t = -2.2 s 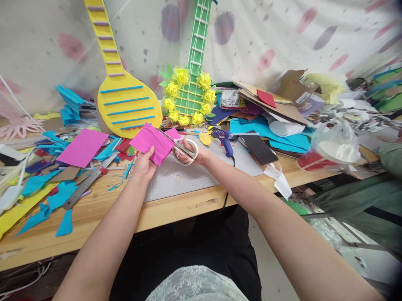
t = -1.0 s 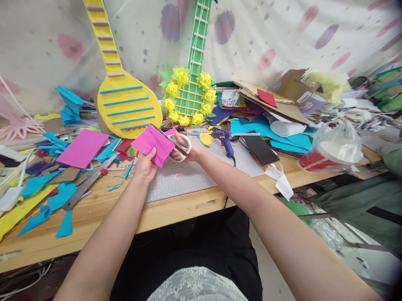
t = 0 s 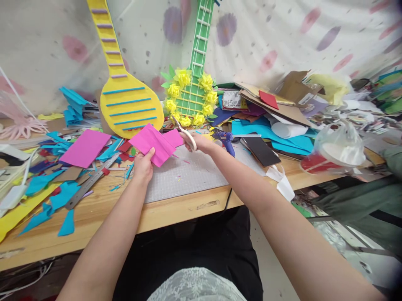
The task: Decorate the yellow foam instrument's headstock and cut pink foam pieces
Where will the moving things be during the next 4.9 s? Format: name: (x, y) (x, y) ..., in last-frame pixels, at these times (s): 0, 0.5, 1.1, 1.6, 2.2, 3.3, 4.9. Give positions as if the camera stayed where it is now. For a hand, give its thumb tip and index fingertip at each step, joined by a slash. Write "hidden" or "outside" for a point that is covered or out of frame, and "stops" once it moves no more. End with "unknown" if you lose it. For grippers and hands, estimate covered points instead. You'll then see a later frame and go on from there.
pink foam sheet with creases: (153, 144) (154, 145) (162, 149) (171, 154) (169, 163) stops
white-handled scissors: (185, 136) (196, 140) stops
left hand: (155, 148)/(152, 144) (156, 148)/(153, 146) (163, 149)/(162, 147) (159, 154)/(159, 154) (164, 154)/(166, 150) (174, 164)/(171, 153) (173, 164)/(168, 151)
right hand: (179, 134)/(184, 144) (192, 141)/(196, 133) (169, 151)/(174, 145) (177, 157)/(179, 152) (173, 158)/(171, 155) (178, 156)/(176, 151) (170, 147)/(169, 140)

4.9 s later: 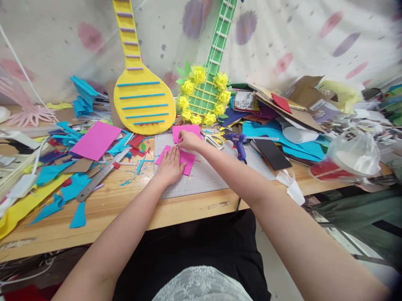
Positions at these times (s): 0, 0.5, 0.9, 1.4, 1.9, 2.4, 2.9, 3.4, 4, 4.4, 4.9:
left hand: (185, 162)/(179, 149) (185, 162)/(178, 149) (185, 162)/(178, 150) (184, 162)/(178, 151) (187, 162)/(179, 149) (188, 163)/(180, 150) (192, 167)/(182, 150) unknown

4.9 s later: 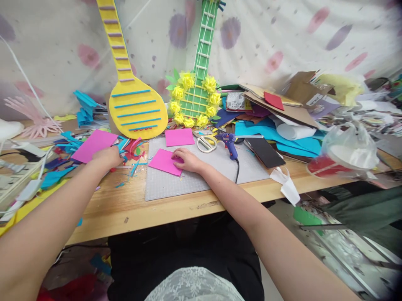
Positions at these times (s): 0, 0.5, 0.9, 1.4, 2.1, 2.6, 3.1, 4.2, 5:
steel ruler: (102, 173) (105, 169) (129, 155) (144, 158) (166, 162) (165, 162) (166, 161) (167, 162) (170, 162)
left hand: (122, 158)/(115, 155) (104, 144)/(100, 144) (127, 163)/(120, 160) unknown
right hand: (175, 164)/(172, 160) (176, 164)/(172, 160) (176, 164)/(172, 160) (177, 160)/(172, 159) (180, 156)/(174, 155) (170, 169)/(173, 159) (172, 168)/(173, 160) (170, 166)/(171, 156) (176, 157)/(179, 151)

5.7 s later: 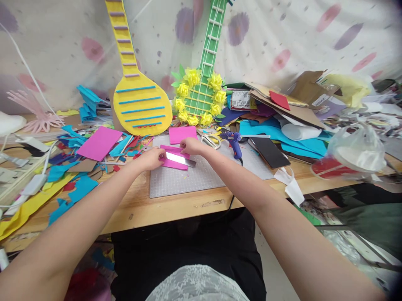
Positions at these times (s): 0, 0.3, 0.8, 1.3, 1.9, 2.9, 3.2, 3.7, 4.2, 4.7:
pink foam sheet with creases: (175, 158) (179, 159) (179, 160) (180, 157) (181, 139) (183, 161) stops
steel ruler: (174, 157) (178, 158) (178, 159) (175, 161) (178, 153) (182, 151) stops
left hand: (160, 161)/(165, 160) (167, 164)/(170, 164) (170, 160)/(170, 157) (165, 163)/(165, 159) (176, 143)/(176, 126) (170, 161)/(174, 162) (170, 162)/(174, 164) (170, 163)/(174, 164) (167, 166)/(174, 167) (177, 171)/(177, 164)
right hand: (183, 153)/(181, 150) (186, 152)/(182, 151) (187, 153)/(184, 151) (189, 148)/(185, 147) (192, 132)/(189, 135) (195, 168)/(193, 169) (197, 169)/(197, 171) stops

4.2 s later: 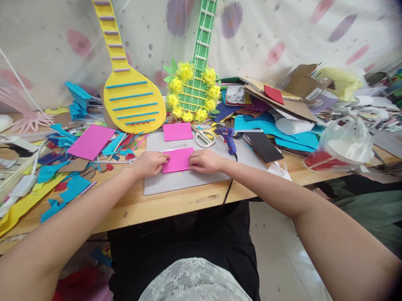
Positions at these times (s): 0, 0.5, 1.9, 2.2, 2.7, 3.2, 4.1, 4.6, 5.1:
steel ruler: (176, 148) (176, 148) (176, 148) (176, 148) (176, 148) (156, 154) (158, 148) (175, 155) (173, 156)
left hand: (161, 163)/(168, 164) (172, 168)/(171, 161) (170, 166)/(179, 161) (170, 167)/(179, 160) (170, 167)/(179, 161) (170, 167)/(179, 162) (179, 165)/(177, 163) (179, 166)/(178, 164) (179, 165)/(180, 160)
right hand: (190, 168)/(191, 169) (193, 166)/(190, 169) (189, 156)/(187, 152) (189, 157)/(187, 153) (190, 156)/(187, 153) (188, 158)/(185, 155) (182, 137)/(182, 137) (198, 150)/(198, 150) (198, 156)/(197, 153)

